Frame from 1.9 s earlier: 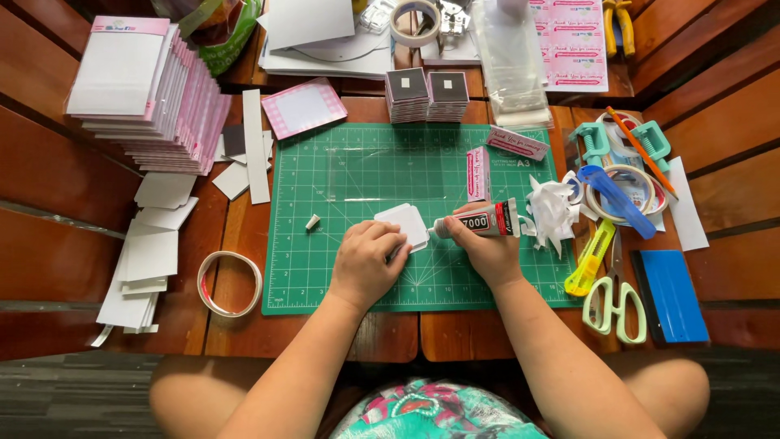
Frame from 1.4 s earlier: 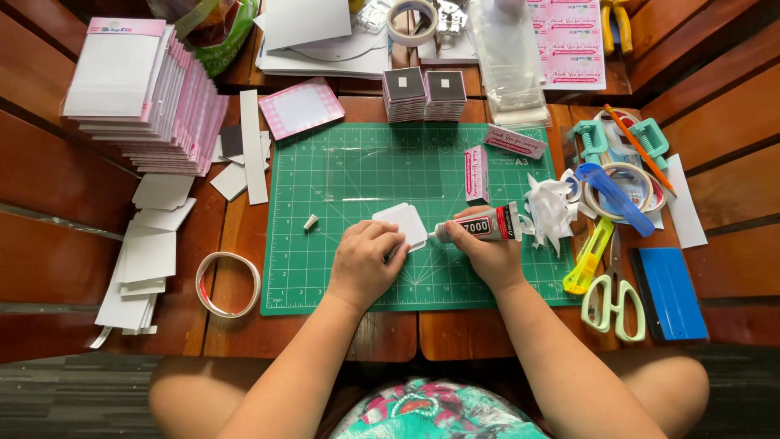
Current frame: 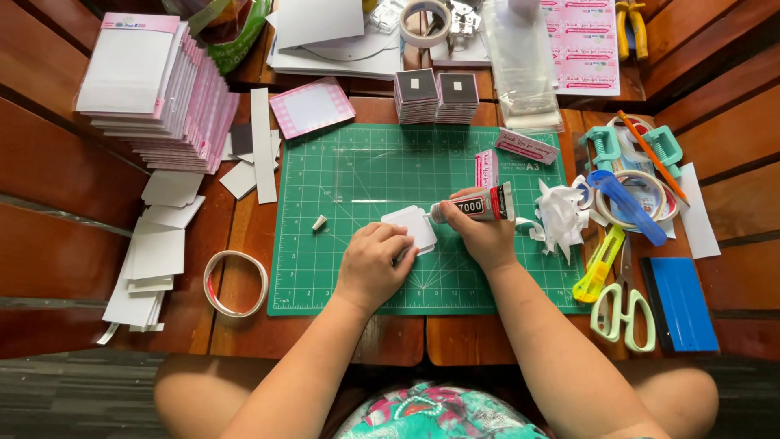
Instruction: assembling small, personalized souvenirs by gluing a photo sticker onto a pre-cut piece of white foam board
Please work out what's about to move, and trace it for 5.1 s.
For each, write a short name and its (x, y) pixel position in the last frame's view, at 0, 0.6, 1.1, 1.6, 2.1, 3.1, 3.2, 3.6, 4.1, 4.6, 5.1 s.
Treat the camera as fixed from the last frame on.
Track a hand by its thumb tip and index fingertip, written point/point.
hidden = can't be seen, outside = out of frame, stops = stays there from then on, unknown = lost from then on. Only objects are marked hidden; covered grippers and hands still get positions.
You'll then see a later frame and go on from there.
7000 glue tube: (473, 206) (475, 208) (482, 223) (495, 221) (516, 221) (523, 219) (523, 220) (502, 216) (471, 200) (463, 202) (463, 203)
left hand: (415, 245)/(413, 242) (415, 246)/(413, 242) (415, 246)/(413, 242) (415, 247)/(412, 241) (419, 243)/(407, 244) (408, 213)/(416, 226) (400, 228)/(410, 224) (409, 258)/(390, 233) (413, 243)/(408, 239) (412, 241)/(405, 244) (409, 238)/(404, 246)
right hand: (443, 203)/(451, 198) (443, 205)/(453, 200) (452, 219)/(460, 213) (468, 217)/(475, 212) (509, 211)/(504, 208) (528, 211)/(514, 206) (528, 211)/(514, 206) (492, 208)/(489, 202) (437, 201)/(448, 191) stops

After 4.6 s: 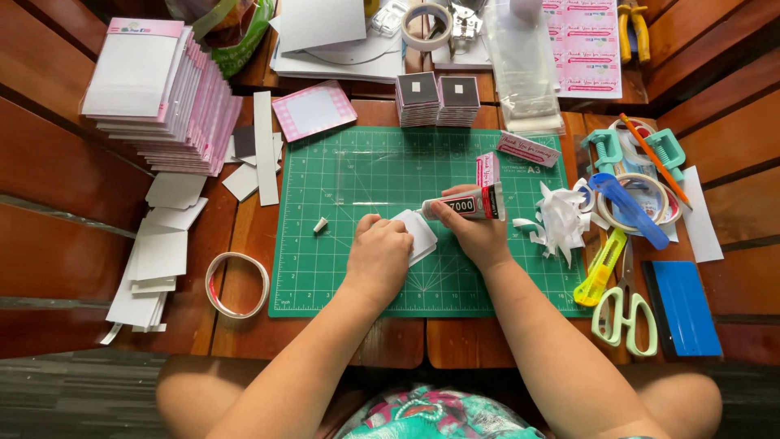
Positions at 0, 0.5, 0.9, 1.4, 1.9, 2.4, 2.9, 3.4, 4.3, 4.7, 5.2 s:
7000 glue tube: (464, 205) (464, 206) (466, 207) (473, 212) (482, 221) (489, 229) (487, 228) (479, 219) (469, 206) (464, 204) (486, 199)
right hand: (432, 204)/(444, 194) (434, 204)/(446, 193) (437, 204)/(448, 195) (442, 210)/(451, 203) (451, 221)/(460, 214) (456, 228)/(464, 221) (455, 227)/(464, 219) (449, 220)/(458, 213) (435, 205)/(445, 198) (433, 202)/(442, 195) (460, 192)/(464, 188)

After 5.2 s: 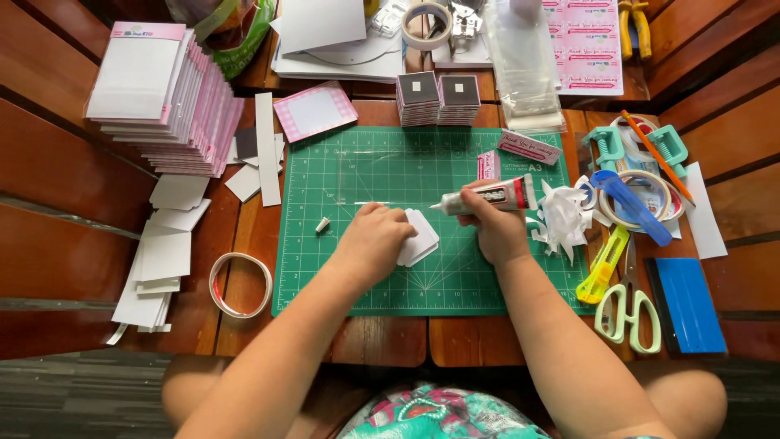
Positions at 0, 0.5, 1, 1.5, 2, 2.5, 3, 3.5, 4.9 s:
7000 glue tube: (487, 198) (504, 208) (511, 208) (478, 205) (468, 206) (467, 208) (472, 212) (479, 222) (479, 228)
left hand: (404, 242)/(409, 239) (400, 224)/(409, 231) (401, 261)/(408, 226) (412, 248)/(394, 227) (414, 243)/(405, 245) stops
right hand: (461, 190)/(465, 187) (524, 195)/(500, 189) (520, 200)/(500, 195) (446, 204)/(455, 196) (435, 207)/(445, 197) (435, 207)/(445, 197) (441, 211)/(451, 204) (448, 223)/(456, 216) (448, 228)/(456, 219)

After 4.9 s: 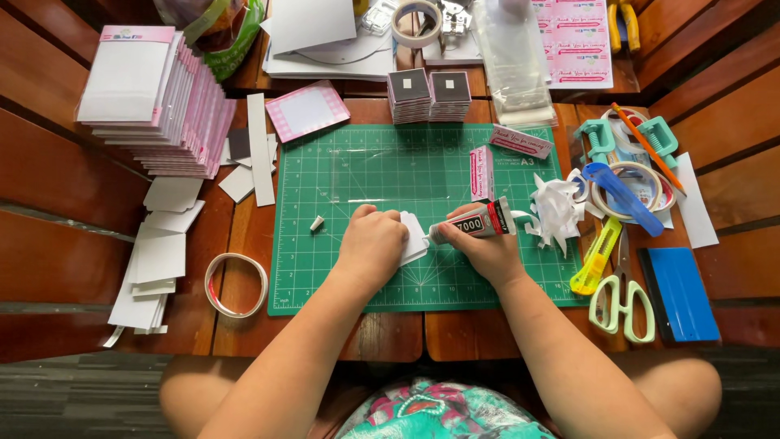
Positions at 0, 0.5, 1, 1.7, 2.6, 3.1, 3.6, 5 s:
7000 glue tube: (472, 224) (466, 211) (460, 203) (471, 218) (506, 215) (512, 203) stops
small white glue cap: (317, 223) (317, 223) (317, 223) (317, 223) (317, 220) (317, 219) (396, 205) (462, 208)
left hand: (407, 240)/(399, 243) (407, 240)/(401, 244) (407, 239)/(401, 244) (408, 240)/(401, 244) (354, 219)/(348, 202) (322, 222)/(316, 214) (398, 205)/(399, 201) (457, 210)/(460, 208)
right hand: (441, 225)/(449, 216) (434, 213)/(442, 204) (430, 204)/(439, 196) (438, 221)/(446, 213) (523, 203)/(502, 199) (534, 201)/(501, 188) (538, 196)/(498, 194) (527, 187)/(491, 192)

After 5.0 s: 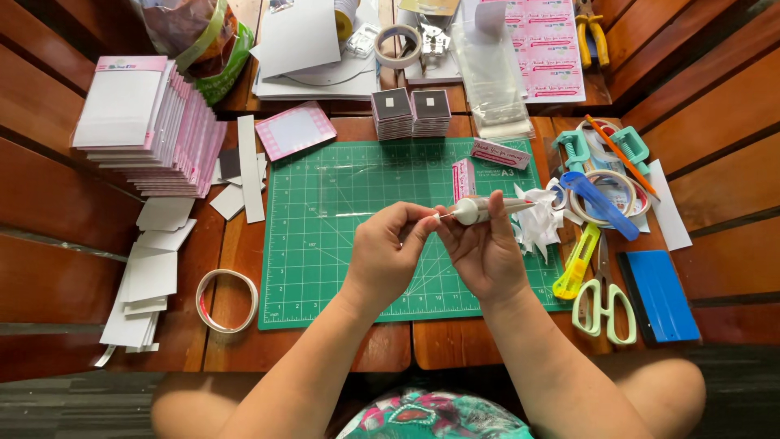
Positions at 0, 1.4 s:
right hand: (500, 195)/(467, 202) (477, 199)/(453, 202)

